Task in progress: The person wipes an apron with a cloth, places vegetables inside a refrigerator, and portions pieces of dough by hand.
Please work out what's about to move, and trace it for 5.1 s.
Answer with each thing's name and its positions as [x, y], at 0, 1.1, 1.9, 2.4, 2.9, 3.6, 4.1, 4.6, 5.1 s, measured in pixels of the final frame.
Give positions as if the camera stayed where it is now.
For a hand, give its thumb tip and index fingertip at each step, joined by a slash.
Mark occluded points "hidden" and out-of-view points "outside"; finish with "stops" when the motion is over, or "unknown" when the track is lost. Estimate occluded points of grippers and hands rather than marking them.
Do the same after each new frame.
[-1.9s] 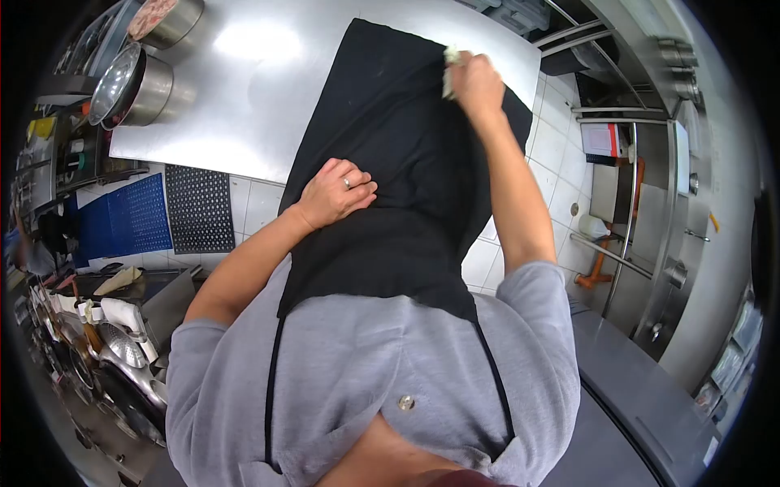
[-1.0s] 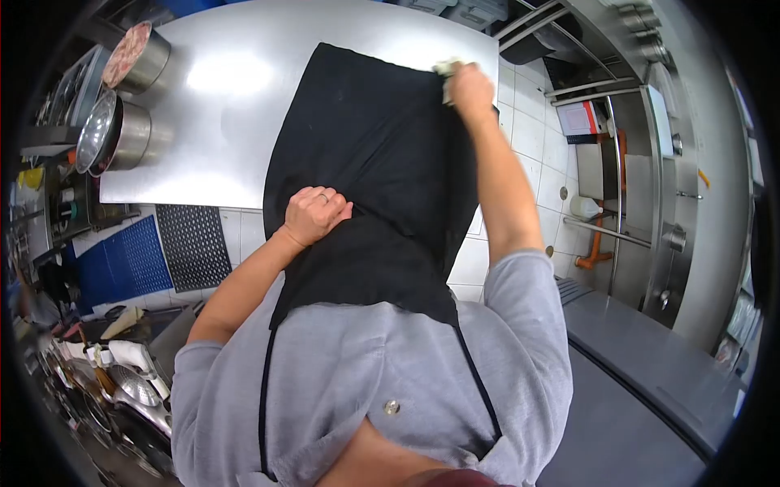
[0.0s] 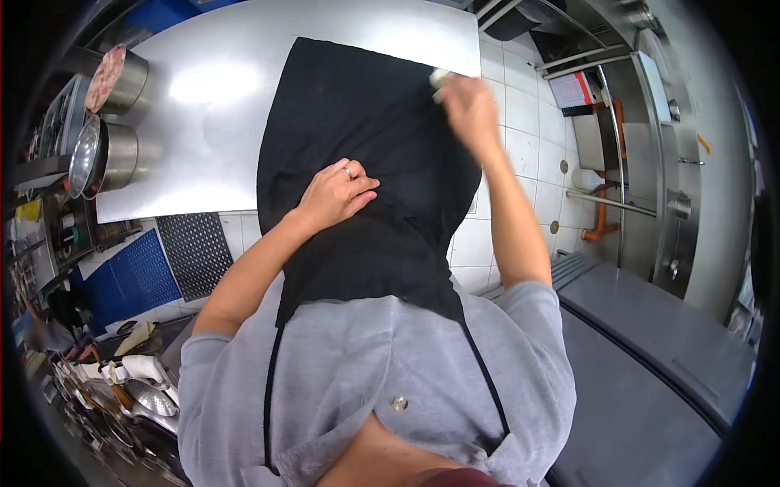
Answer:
pale green cloth: [440, 83] [489, 121] [361, 56] [478, 97] [384, 76] [383, 70] [348, 62] [501, 141] [469, 122]
left hand: [372, 194]/[371, 187] [360, 173]/[356, 167] [326, 82]/[306, 46] [315, 78]/[279, 47] [303, 82]/[265, 53] [267, 76]/[253, 55] [253, 80]/[245, 65] [399, 105]/[406, 80] [441, 106]/[458, 81]
right hand: [447, 94]/[444, 88] [504, 112]/[502, 107] [369, 55]/[369, 48] [486, 90]/[486, 88] [398, 82]/[400, 70] [385, 50]/[387, 41] [363, 79]/[361, 60] [509, 132]/[514, 127] [484, 130]/[483, 122]

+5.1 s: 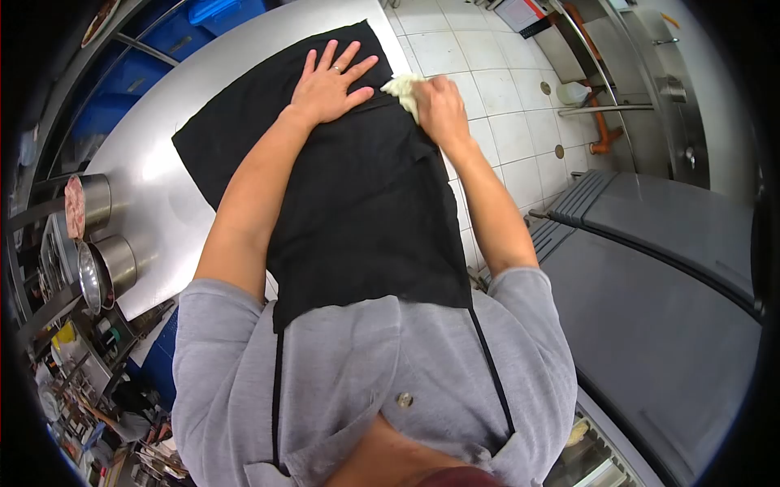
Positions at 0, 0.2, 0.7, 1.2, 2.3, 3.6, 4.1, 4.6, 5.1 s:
pale green cloth: [405, 93] [438, 101] [386, 151] [412, 167] [323, 54] [218, 94] [149, 153] [180, 289] [217, 305]
left hand: [369, 90]/[374, 57] [353, 77]/[356, 46] [390, 163]/[398, 130] [401, 170]/[411, 155] [322, 56]/[326, 44] [220, 99]/[218, 93] [145, 153]/[143, 152] [162, 295]/[166, 275] [210, 313]/[200, 293]
right hand: [424, 94]/[419, 86] [438, 86]/[445, 80] [414, 191]/[426, 180] [419, 195]/[417, 193] [433, 188]/[433, 187] [468, 177]/[469, 178] [483, 185]/[488, 185] [304, 186]/[301, 169] [224, 309]/[208, 285]

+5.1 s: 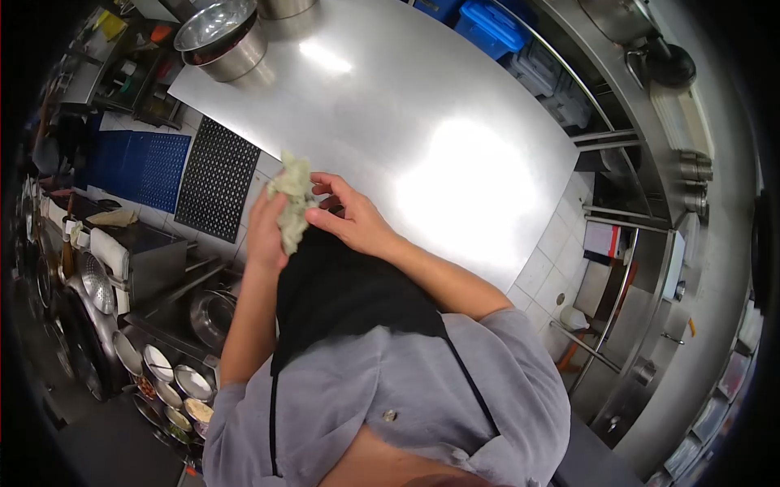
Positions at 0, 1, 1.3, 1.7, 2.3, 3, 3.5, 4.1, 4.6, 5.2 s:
pale green cloth: [291, 198] [404, 188] [350, 86] [233, 159] [163, 171] [96, 144] [119, 137] [140, 87] stops
left hand: [281, 197]/[288, 171] [319, 223]/[316, 210] [267, 260]/[266, 252] [219, 199]/[233, 195] [130, 177]/[141, 160] [79, 172]/[82, 169] [104, 158]/[105, 157] [113, 130]/[118, 129] [136, 158]/[142, 157] [132, 164]/[139, 162]
right hand: [309, 213]/[313, 179] [394, 204]/[425, 168] [319, 87]/[346, 54] [234, 178]/[228, 161] [161, 160]/[167, 160] [94, 117]/[97, 115] [121, 118]/[126, 114] [134, 88]/[139, 86] [136, 73]/[137, 71] [136, 51]/[136, 46]

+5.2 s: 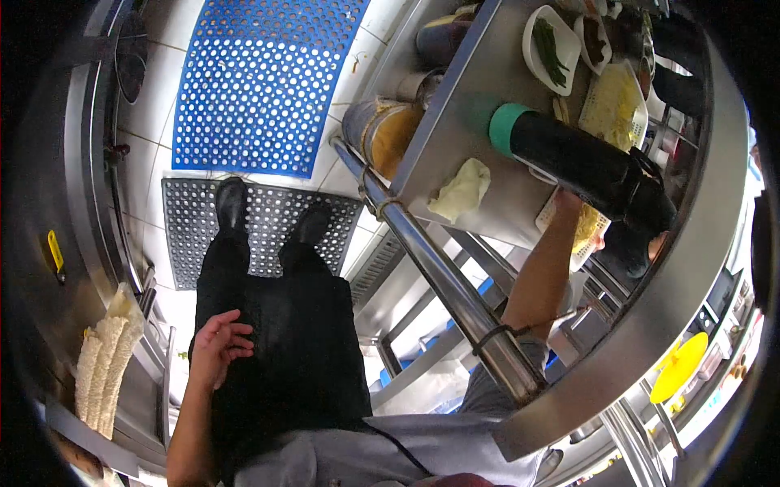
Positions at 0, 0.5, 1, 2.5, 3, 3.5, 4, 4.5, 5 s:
bundle of green stalks: hidden hidden outside outside outside outside outside [203, 479] [203, 475]
left hand: [227, 325]/[235, 313] [244, 334]/[249, 322] outside/[257, 486] outside outside outside outside [207, 481]/[209, 481] [207, 478]/[209, 478]
right hand: [573, 164]/[585, 156] [519, 231]/[519, 225] outside/[302, 486] outside outside outside [200, 469]/[197, 465] [189, 443]/[184, 436] [196, 437]/[180, 437]

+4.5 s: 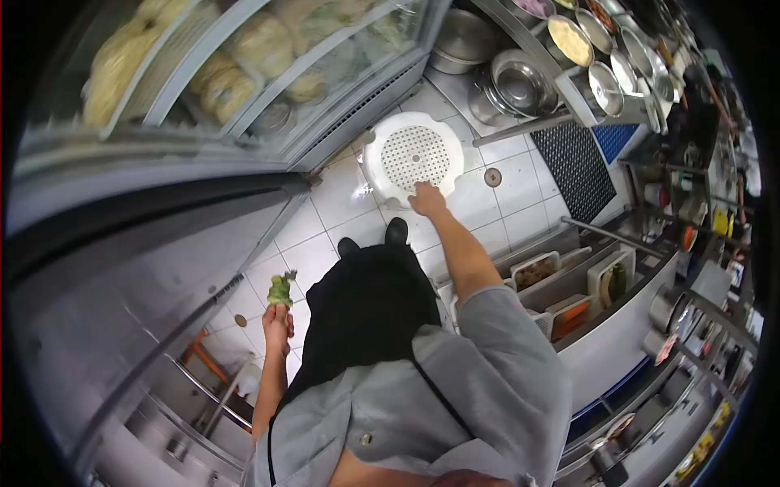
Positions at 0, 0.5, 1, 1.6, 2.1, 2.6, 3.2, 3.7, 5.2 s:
bundle of green stalks: [282, 292] [276, 292] [273, 278] [269, 300] [268, 301] [283, 275] [322, 212] outside hidden
white plastic stool: [414, 157] [434, 167] [504, 208] stops
glass refrigerator door: [232, 67] [232, 67] [232, 67] hidden hidden hidden [724, 188] [713, 161] hidden
left hand: [282, 302]/[286, 309] [278, 303]/[280, 309] [279, 295]/[274, 294] [276, 301]/[278, 307] [271, 300]/[280, 301] [284, 283]/[282, 285] [320, 223]/[320, 223] outside unknown

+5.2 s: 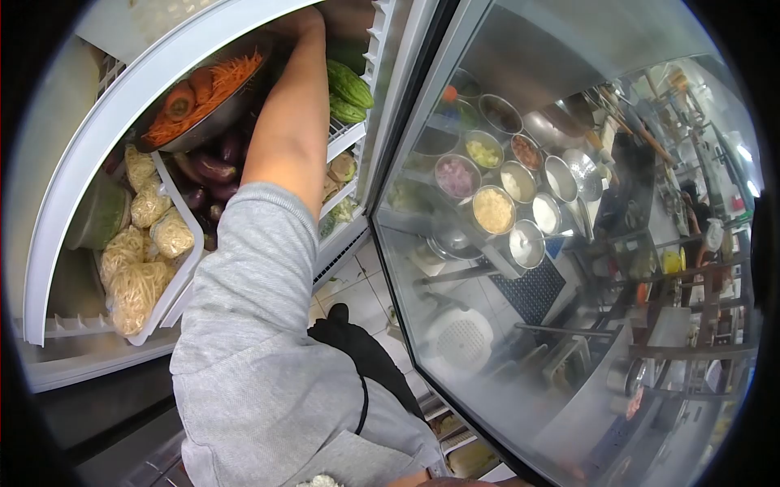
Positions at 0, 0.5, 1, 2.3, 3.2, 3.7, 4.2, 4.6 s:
glass refrigerator door: [555, 256] [562, 268] [584, 322] [216, 329] [188, 306] [201, 259] [218, 245] [218, 245]
left hand: [296, 6]/[281, 10] [301, 0]/[286, 6] [347, 56]/[351, 44] [247, 421]/[252, 419] [297, 356]/[301, 336] [273, 336]/[268, 305] [280, 336]/[271, 310] [277, 338]/[266, 318]
right hand: [558, 469]/[593, 455] [556, 479]/[590, 464] outside/[577, 468] [314, 486]/[319, 470] [467, 476]/[473, 473] [473, 473]/[473, 472] stops

